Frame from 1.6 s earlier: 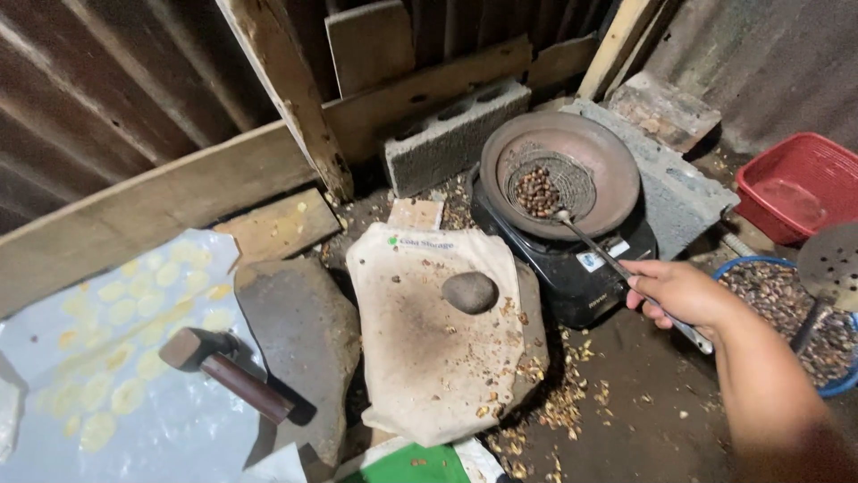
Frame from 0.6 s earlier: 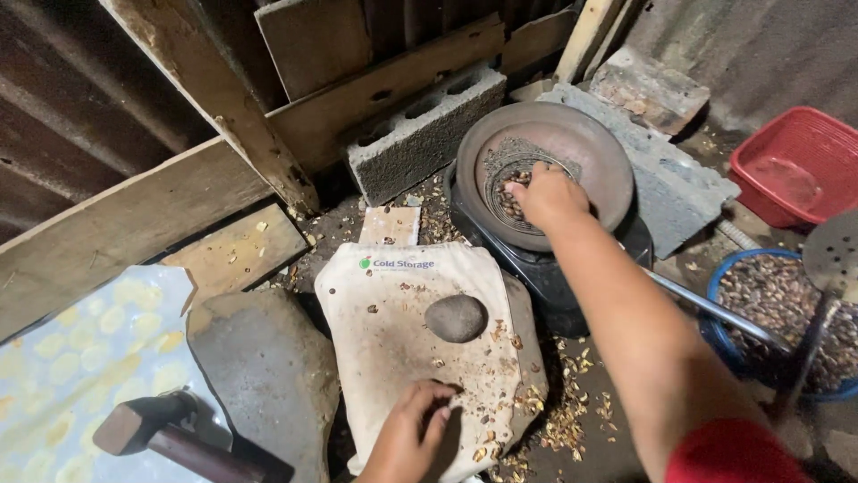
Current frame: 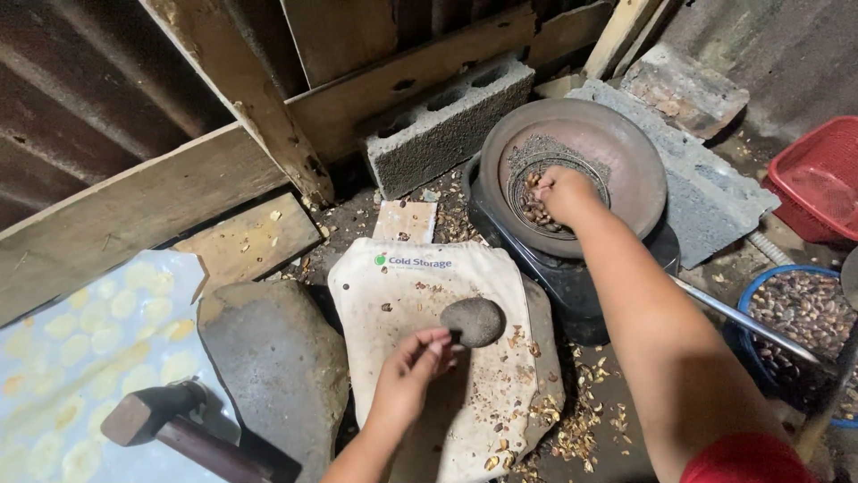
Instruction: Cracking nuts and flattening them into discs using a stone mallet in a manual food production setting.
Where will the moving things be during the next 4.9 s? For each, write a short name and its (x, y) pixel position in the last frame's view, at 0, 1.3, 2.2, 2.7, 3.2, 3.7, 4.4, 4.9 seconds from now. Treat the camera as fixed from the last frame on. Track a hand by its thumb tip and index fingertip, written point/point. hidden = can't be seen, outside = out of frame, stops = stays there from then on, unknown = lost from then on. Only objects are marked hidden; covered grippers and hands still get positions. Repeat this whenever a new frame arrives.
round grey stone: (472, 322) (479, 360) (462, 370) (451, 360) (452, 352) (434, 348) (428, 360) (443, 368)
handful of roasted nuts: (540, 192) (439, 383) (436, 379) (412, 384) (427, 378) (403, 384) (391, 389) (416, 382)
left hand: (439, 351)/(449, 335) (442, 388)/(434, 382) (435, 382)/(428, 375) (412, 392)/(409, 385) (427, 386)/(418, 376) (404, 392)/(399, 383) (396, 397)/(390, 374) (419, 384)/(406, 377)
right hand: (546, 195)/(543, 195) (474, 386)/(469, 347) (451, 394)/(444, 356) (438, 380)/(445, 344) (448, 377)/(444, 336) (429, 364)/(425, 329) (424, 385)/(419, 344) (444, 390)/(434, 358)

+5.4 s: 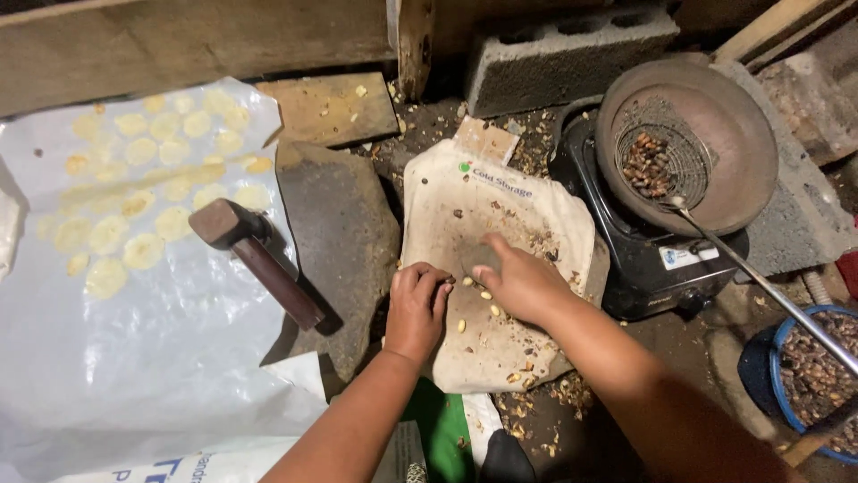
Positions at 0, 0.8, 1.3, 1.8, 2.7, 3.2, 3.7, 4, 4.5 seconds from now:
round grey stone: (481, 260) (473, 257) (458, 271) (461, 264) (461, 269) (518, 233) stops
handful of roasted nuts: (452, 283) (455, 288) (452, 302) (463, 299) (463, 299) (463, 299) (463, 299) (457, 290) (485, 299)
left hand: (450, 288)/(449, 281) (443, 285)/(447, 271) (447, 294)/(438, 274) (430, 293)/(439, 276) (456, 309)/(435, 267) (456, 300)/(449, 290) (442, 311)/(426, 329) (436, 260)/(427, 271) (438, 227)/(435, 232)
right hand: (481, 275)/(481, 245) (479, 275)/(477, 242) (458, 294)/(455, 257) (465, 277)/(465, 248) (459, 291)/(454, 260) (518, 271)/(503, 267) (513, 294)/(511, 293) (474, 305)/(474, 305) (509, 280)/(499, 283)

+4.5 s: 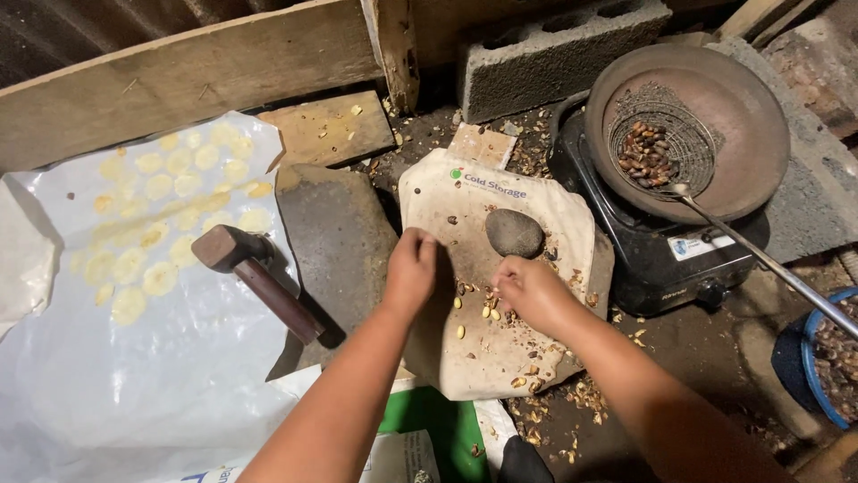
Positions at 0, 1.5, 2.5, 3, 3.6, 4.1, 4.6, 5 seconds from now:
square-headed mallet: (252, 274) (252, 274) (207, 246) (88, 268) (168, 281) (173, 286) (163, 281) (55, 287)
handful of roasted nuts: (488, 305) (414, 323) (301, 295) (244, 281) hidden hidden (205, 307) hidden
left hand: (430, 237)/(429, 242) (402, 310)/(423, 301) (174, 311)/(181, 298) (184, 304)/(176, 296) (157, 324)/(154, 321) (139, 346)/(120, 331) (134, 339)/(132, 333) (162, 328)/(153, 325)
right hand: (502, 285)/(493, 288) (452, 320)/(449, 314) (178, 271)/(235, 241) (67, 294)/(96, 300) (146, 304)/(196, 281) (157, 311)/(198, 289) (140, 303)/(190, 282) (39, 316)/(79, 311)

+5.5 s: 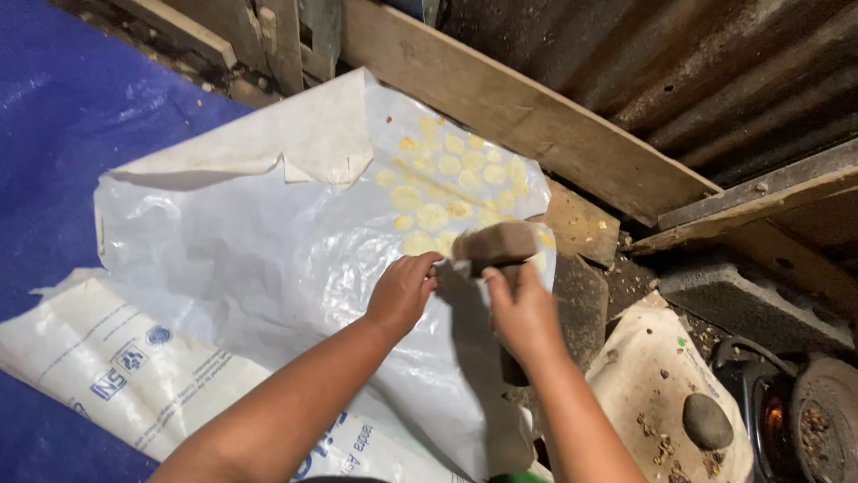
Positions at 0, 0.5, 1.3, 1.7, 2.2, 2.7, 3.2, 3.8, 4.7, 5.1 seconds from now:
square-headed mallet: (500, 259) (467, 265) (469, 249) (430, 280) (447, 276) (425, 281) (429, 252) (412, 247) (400, 261) (396, 245)
left hand: (432, 284)/(439, 259) (405, 261)/(401, 252) (403, 282)/(398, 275) (374, 277)/(383, 270) (385, 273)/(396, 262) (367, 279)/(365, 265) (371, 265)/(383, 255) (349, 274)/(358, 265) (344, 262)/(349, 242) (342, 262)/(352, 240)
right hand: (478, 275)/(498, 283) (457, 281)/(480, 281) (455, 266)/(478, 267) (428, 298)/(451, 289) (434, 311)/(459, 305) (420, 302)/(447, 290) (419, 270)/(444, 270) (400, 262)/(424, 262) (393, 281)/(423, 269) (389, 265)/(416, 260)

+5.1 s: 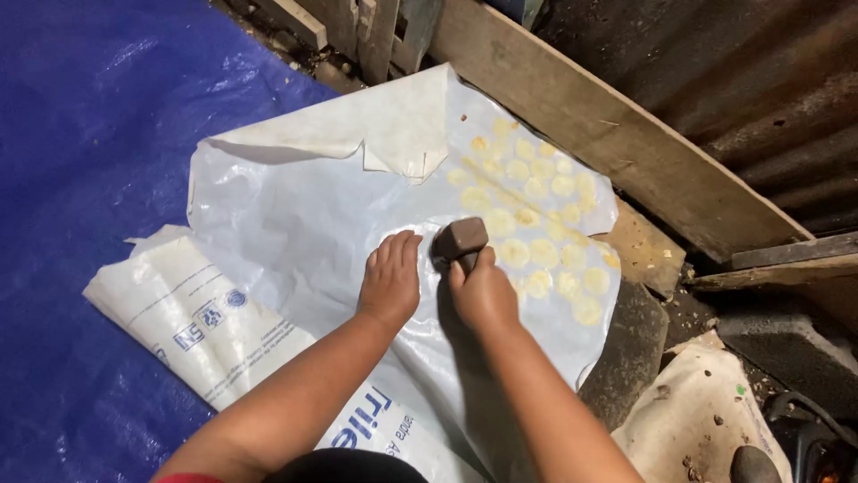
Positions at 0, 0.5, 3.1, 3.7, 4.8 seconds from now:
square-headed mallet: (464, 250) (476, 253) (600, 338) stops
right hand: (455, 268)/(480, 267) (468, 268)/(488, 272) outside outside outside

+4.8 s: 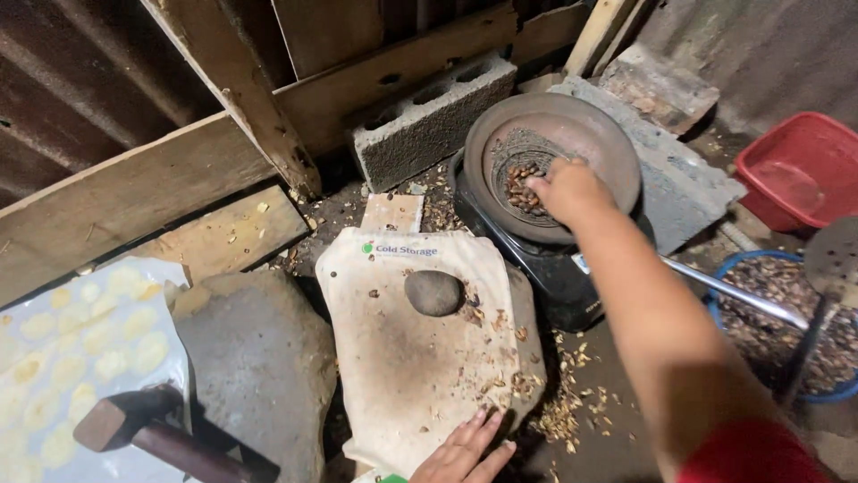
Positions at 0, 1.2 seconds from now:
left hand: (496, 473)/(509, 443) (403, 357)/(413, 358)
right hand: (534, 182)/(558, 174) (428, 330)/(404, 290)

